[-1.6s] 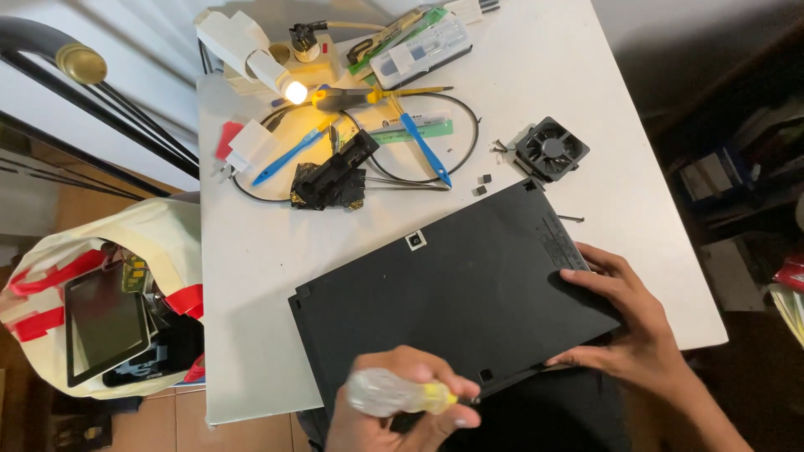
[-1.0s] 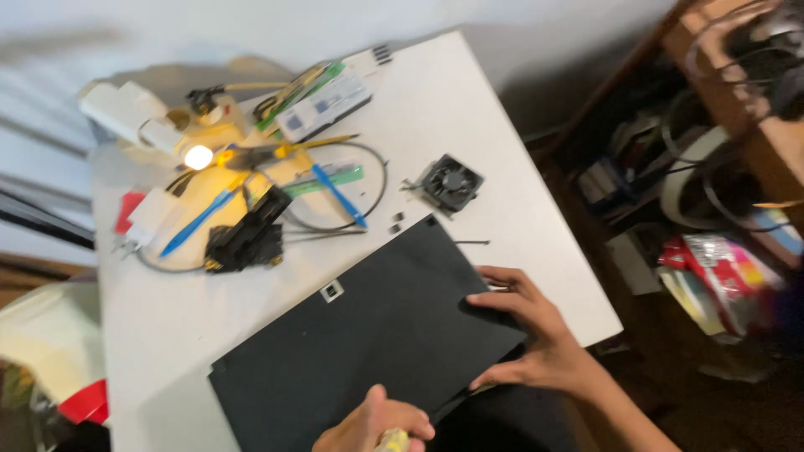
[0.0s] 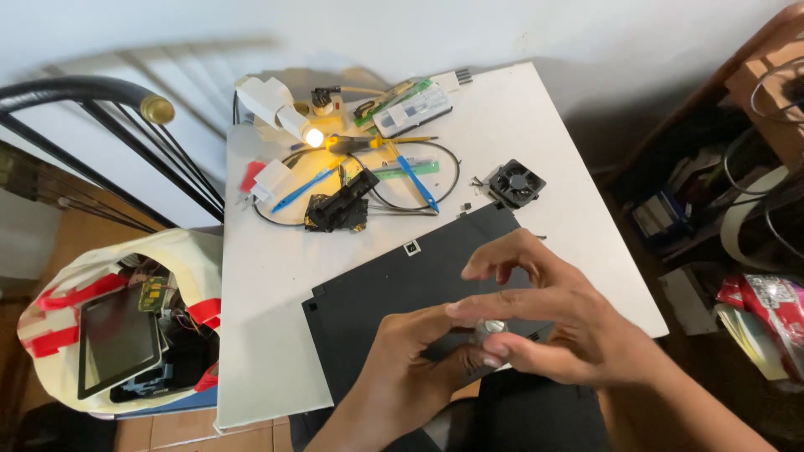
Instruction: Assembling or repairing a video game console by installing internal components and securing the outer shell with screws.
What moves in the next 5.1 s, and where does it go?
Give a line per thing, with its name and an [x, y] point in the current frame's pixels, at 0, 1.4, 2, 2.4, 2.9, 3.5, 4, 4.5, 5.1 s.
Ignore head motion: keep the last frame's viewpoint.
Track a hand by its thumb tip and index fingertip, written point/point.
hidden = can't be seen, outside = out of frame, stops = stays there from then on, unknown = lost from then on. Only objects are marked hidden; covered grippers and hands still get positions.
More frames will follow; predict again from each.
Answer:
screwdriver with clear and yellow handle: [490, 334] [486, 360] [476, 362] [486, 352] [471, 336] [472, 347] [488, 361] [496, 374] [488, 343]
left hand: [500, 346]/[502, 314] [500, 351]/[500, 316] [492, 351]/[486, 343] [499, 366]/[497, 332] [505, 348]/[502, 327] [483, 354]/[491, 286] [505, 373]/[514, 326] [513, 366]/[540, 331] [511, 348]/[531, 313]
right hand: [489, 340]/[454, 309] [476, 365]/[455, 345] [462, 393]/[451, 343] [514, 346]/[483, 334] [472, 347]/[482, 329] [488, 354]/[475, 349] [484, 356]/[485, 357] [484, 366]/[485, 356] [481, 365]/[499, 356]

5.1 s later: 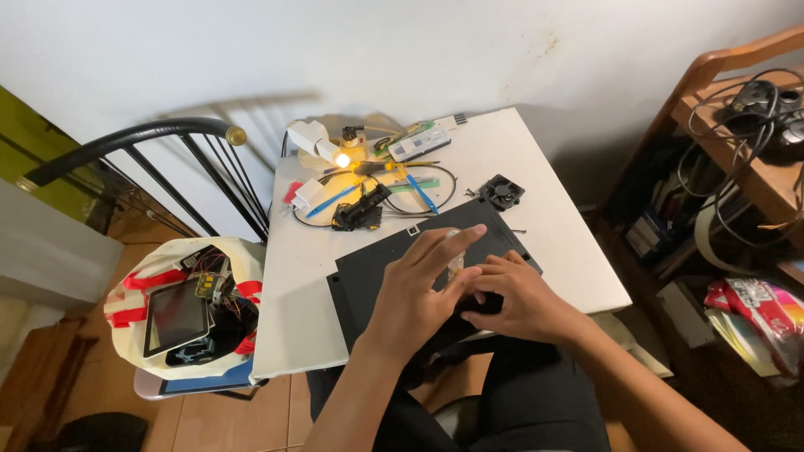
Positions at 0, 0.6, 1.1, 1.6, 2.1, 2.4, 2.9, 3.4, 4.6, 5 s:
screwdriver with clear and yellow handle: [455, 257] [440, 267] [456, 260] [455, 258] [450, 267] [456, 259] [448, 255] [436, 256] [462, 259] [447, 242]
left hand: [474, 269]/[478, 227] [469, 271]/[446, 234] [476, 268]/[470, 228] [468, 272]/[471, 222] [465, 275]/[464, 228] [472, 269]/[477, 219] [454, 260]/[440, 222] [448, 260]/[433, 212] [472, 275]/[466, 224] [466, 264]/[429, 200]

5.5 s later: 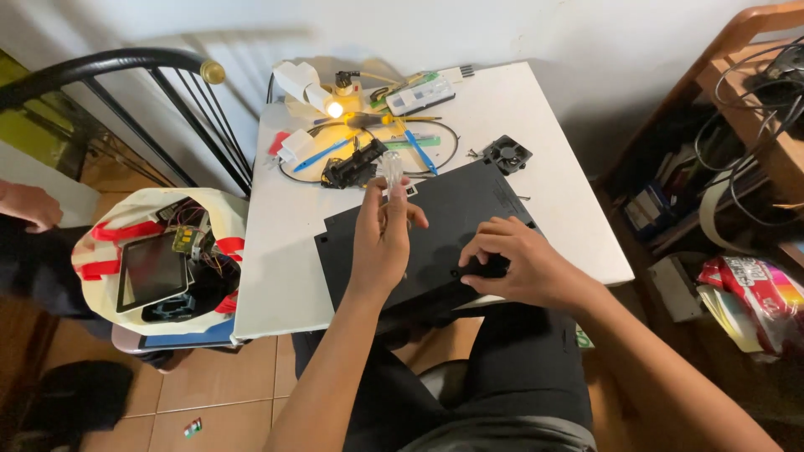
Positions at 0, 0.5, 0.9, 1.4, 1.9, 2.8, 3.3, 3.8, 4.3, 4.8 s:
screwdriver with clear and yellow handle: [392, 182] [436, 215] [445, 212] [449, 208] [417, 212] [421, 218] [427, 220] [424, 218] [429, 217] [436, 222]
left hand: [399, 187]/[414, 184] [445, 222]/[442, 199] [462, 229]/[450, 176] [477, 220]/[443, 189] [439, 196]/[394, 168] [445, 209]/[405, 177] [451, 214]/[412, 179] [448, 214]/[407, 180] [456, 212]/[419, 178] [464, 217]/[430, 184]

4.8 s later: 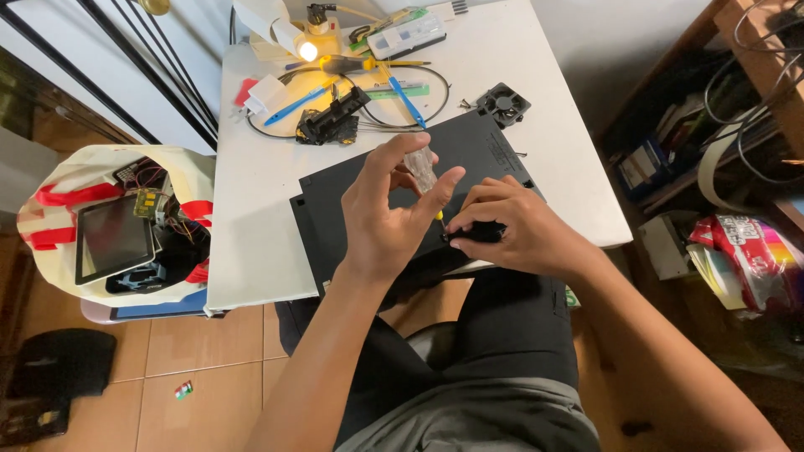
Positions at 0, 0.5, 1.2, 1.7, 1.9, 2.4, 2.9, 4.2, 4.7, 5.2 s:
screwdriver with clear and yellow handle: [426, 182] [422, 182] [421, 182] [450, 181] [455, 173] [462, 175] [417, 163] [450, 163] [447, 165] [355, 140]
left hand: [458, 176]/[419, 136] [454, 177]/[414, 136] [452, 177]/[411, 136] [469, 182]/[456, 137] [479, 190]/[473, 127] [478, 193]/[486, 115] [457, 163]/[406, 102] [463, 177]/[473, 108] [456, 190]/[450, 103] [372, 147]/[334, 100]
right hand: [455, 243]/[453, 234] [454, 244]/[450, 236] [454, 246]/[450, 234] [443, 246]/[458, 232] [439, 239]/[459, 233] [448, 231]/[471, 238] [448, 227]/[453, 237] [446, 237]/[451, 235] [451, 225]/[453, 231] [451, 247]/[452, 241]

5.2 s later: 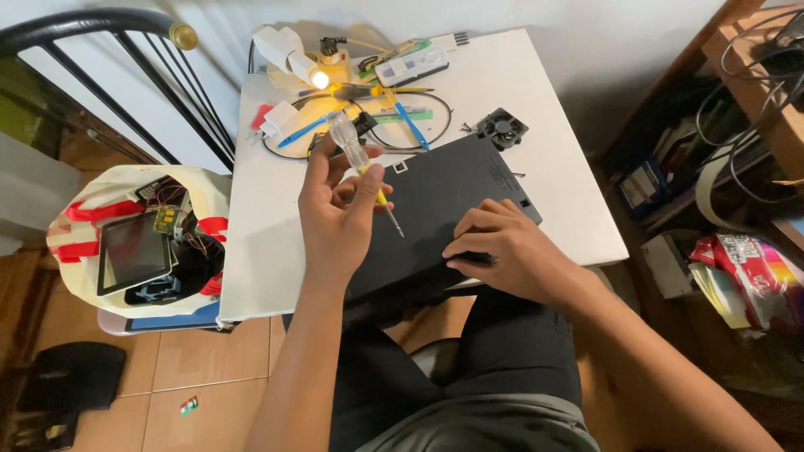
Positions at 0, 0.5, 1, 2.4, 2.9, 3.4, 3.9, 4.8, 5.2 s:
screwdriver with clear and yellow handle: [361, 163] [281, 210] [319, 275] [414, 205] [413, 205] [433, 201] [461, 193] [442, 210] [444, 211]
left hand: [376, 170]/[342, 128] [310, 206]/[306, 205] [353, 277]/[320, 255] [417, 217]/[405, 173] [417, 220]/[408, 174] [444, 225]/[434, 185] [464, 218]/[469, 209] [459, 232]/[448, 227] [454, 228]/[451, 220]
right hand: [450, 262]/[451, 257] [456, 255]/[450, 260] [461, 254]/[459, 248] [450, 261]/[450, 241] [451, 261]/[451, 241] [477, 244]/[466, 226] [439, 204]/[419, 149] [428, 222]/[413, 186] [430, 216]/[407, 171]

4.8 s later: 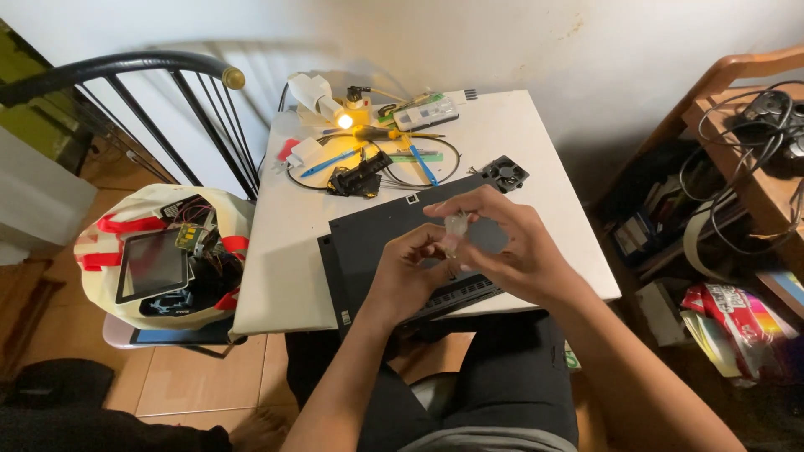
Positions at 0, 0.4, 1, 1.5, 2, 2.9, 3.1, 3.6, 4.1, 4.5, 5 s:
screwdriver with clear and yellow handle: [455, 236] [457, 237] [412, 223] [272, 257] [304, 283] [275, 294] [275, 309] [272, 347] [274, 341] [277, 294] [299, 265]
left hand: [468, 258]/[458, 253] [464, 253]/[462, 246] [440, 239]/[430, 231] [276, 253]/[282, 248] [303, 274]/[315, 276] [303, 296]/[270, 271] [313, 306]/[280, 291] [329, 322]/[310, 329] [324, 318]/[303, 324] [326, 299]/[311, 291] [336, 281]/[325, 274]
right hand: [444, 244]/[433, 212] [447, 238]/[429, 199] [464, 241]/[446, 219] [457, 286]/[454, 281] [397, 321]/[396, 302] [362, 319]/[368, 300] [361, 317]/[360, 301] [359, 315]/[357, 305] [361, 316]/[358, 305] [358, 324]/[362, 304] [354, 314]/[363, 307]

